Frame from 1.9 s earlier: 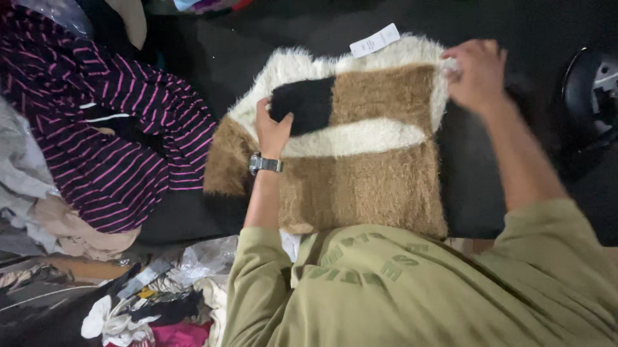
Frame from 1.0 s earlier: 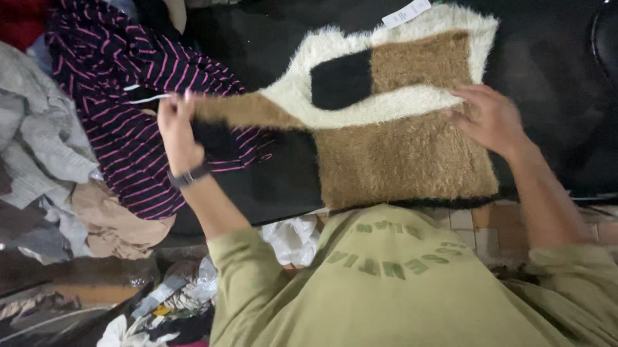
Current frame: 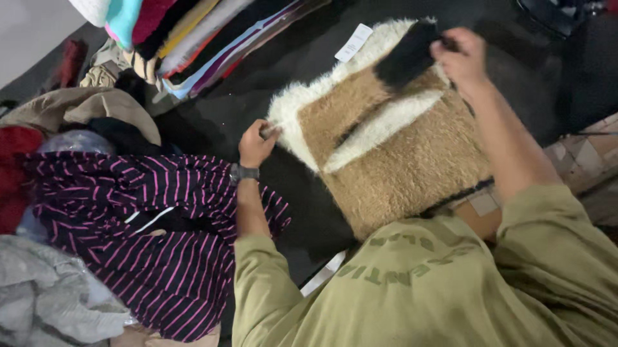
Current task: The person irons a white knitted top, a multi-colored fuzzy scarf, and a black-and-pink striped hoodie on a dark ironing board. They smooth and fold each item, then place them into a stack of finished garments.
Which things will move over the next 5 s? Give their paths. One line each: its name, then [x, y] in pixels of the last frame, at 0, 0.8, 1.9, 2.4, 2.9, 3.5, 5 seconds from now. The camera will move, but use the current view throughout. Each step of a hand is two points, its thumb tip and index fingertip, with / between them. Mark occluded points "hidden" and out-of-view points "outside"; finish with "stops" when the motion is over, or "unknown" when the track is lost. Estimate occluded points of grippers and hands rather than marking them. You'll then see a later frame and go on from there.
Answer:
fuzzy white, brown and black sweater: [386, 130] [376, 125] [388, 132] [376, 148] [385, 131] [386, 137] [380, 118]
steam iron with wooden handle: [555, 14] [555, 14] [390, 85] [288, 145] [379, 130] [470, 116] [548, 54]
left hand: [282, 125]/[270, 121] [332, 111]/[321, 103] [268, 124]/[259, 131] [256, 134]/[243, 138] [252, 132]/[242, 140] [377, 211]/[357, 183] [320, 187]/[323, 196]
right hand: [429, 40]/[434, 36] [413, 78]/[417, 55] [391, 67]/[383, 34] [290, 129]/[260, 106] unknown

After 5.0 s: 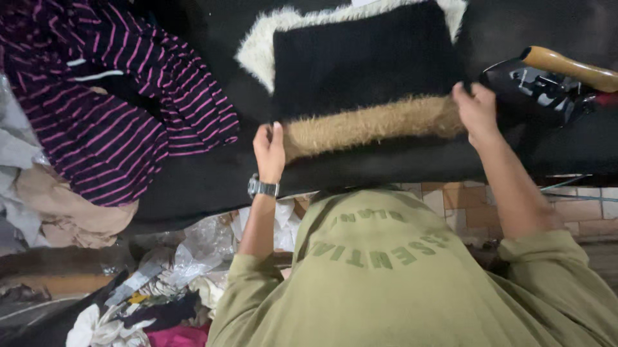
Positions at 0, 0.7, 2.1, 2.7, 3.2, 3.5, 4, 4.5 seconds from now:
fuzzy white, brown and black sweater: [365, 82] [362, 87] [359, 53] [358, 52] [360, 59] [354, 72] [367, 32] [355, 53]
steam iron with wooden handle: [541, 87] [541, 87] [539, 108] [464, 24] [419, 10] [356, 28] [308, 81] [465, 34]
left hand: [281, 124]/[281, 135] [263, 136]/[259, 126] [298, 122]/[292, 122] [301, 118]/[299, 121] [292, 119]/[293, 124] [298, 121]/[298, 124] [277, 121]/[279, 126] [309, 95]/[296, 63]
right hand: [452, 82]/[457, 93] [505, 103]/[509, 83] [562, 111]/[599, 103] [483, 23]/outside outside [352, 16]/outside [307, 69]/[285, 48] [472, 23]/outside

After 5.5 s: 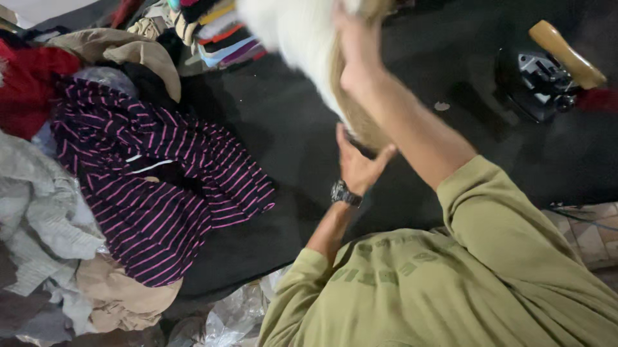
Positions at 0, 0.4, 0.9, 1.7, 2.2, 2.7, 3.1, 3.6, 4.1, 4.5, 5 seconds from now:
fuzzy white, brown and black sweater: [319, 48] [373, 97] [382, 136] [381, 134] [379, 146] [382, 144] [379, 148] [392, 138] stops
steam iron with wooden handle: [541, 79] [541, 79] [541, 79] [520, 87] [411, 98] [409, 90] [323, 124] [340, 192] [419, 97] [417, 150] [565, 66]
left hand: [370, 141]/[331, 123] [322, 157]/[329, 137] [349, 157]/[331, 135] [319, 197]/[310, 197] [317, 194]/[309, 191] [290, 136]/[281, 138] [337, 201]/[334, 203] [290, 189]/[288, 187] [340, 179]/[326, 155] [329, 180]/[307, 160] [320, 182]/[303, 180]
right hand: [338, 18]/[339, 15] [464, 83]/[481, 75] [418, 108]/[428, 89] [525, 78]/[542, 79] [416, 86]/[412, 67] [413, 79]/[414, 58] [326, 115]/[316, 99] [357, 181]/[332, 178] [414, 94]/[411, 75] [443, 155]/[418, 141] [509, 87]/[526, 77]

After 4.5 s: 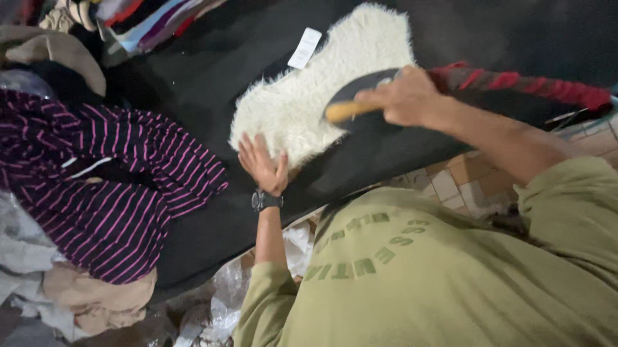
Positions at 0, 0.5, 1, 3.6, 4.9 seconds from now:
fuzzy white, brown and black sweater: [323, 87] [326, 93] [326, 89] outside hidden
steam iron with wooden handle: [362, 104] outside stops
black-and-pink striped hoodie: [97, 178] [97, 178] [97, 178] [97, 178] [134, 163]
left hand: [283, 151]/[256, 135] [276, 155]/[261, 156] [267, 127]/[274, 128] outside [319, 110]/[321, 110]
right hand: [388, 104]/[362, 94] [444, 19]/[460, 4] [384, 43]/[389, 43] outside [375, 125]/[368, 120]

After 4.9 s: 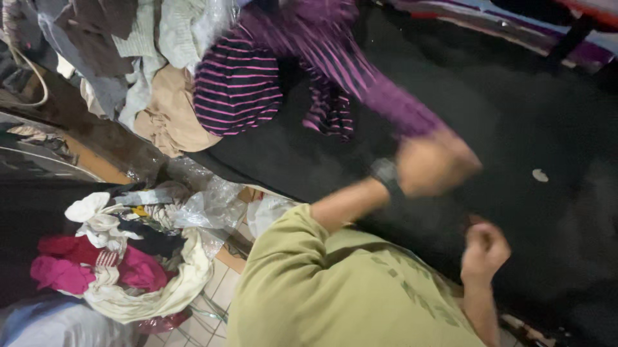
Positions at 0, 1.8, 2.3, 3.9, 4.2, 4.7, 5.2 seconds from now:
black-and-pink striped hoodie: [299, 67] [430, 179] [455, 198] [466, 220] [477, 215] [490, 244] [479, 236]
left hand: [454, 170]/[452, 171] [298, 29]/[291, 25] [288, 94]/[285, 84] [409, 122]/[412, 112] [357, 63]/[360, 51] [300, 138]/[310, 120] [340, 124]/[337, 122]
right hand: [485, 224]/[478, 215] outside outside outside outside outside outside

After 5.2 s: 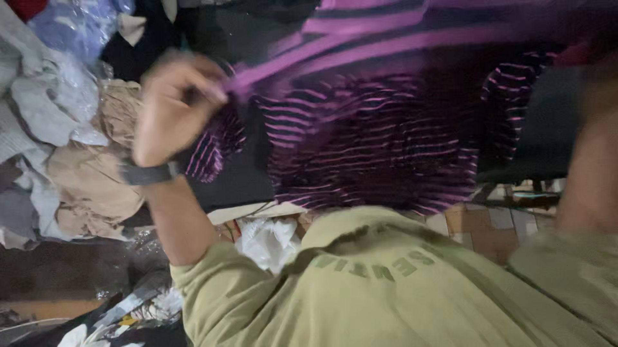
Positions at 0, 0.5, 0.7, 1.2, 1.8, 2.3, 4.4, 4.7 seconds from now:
black-and-pink striped hoodie: [372, 116] [365, 118] [362, 134] [363, 114] [376, 107] [369, 121] [361, 109] [363, 105]
left hand: [206, 90]/[200, 89] [201, 64]/[195, 65] [137, 101]/[132, 97] unknown
right hand: [564, 51]/[564, 42] [577, 31]/[575, 26] [537, 58]/[533, 59] [455, 14]/[463, 18] [458, 134]/[471, 134] [471, 133]/[478, 128] outside [404, 36]/[412, 41]

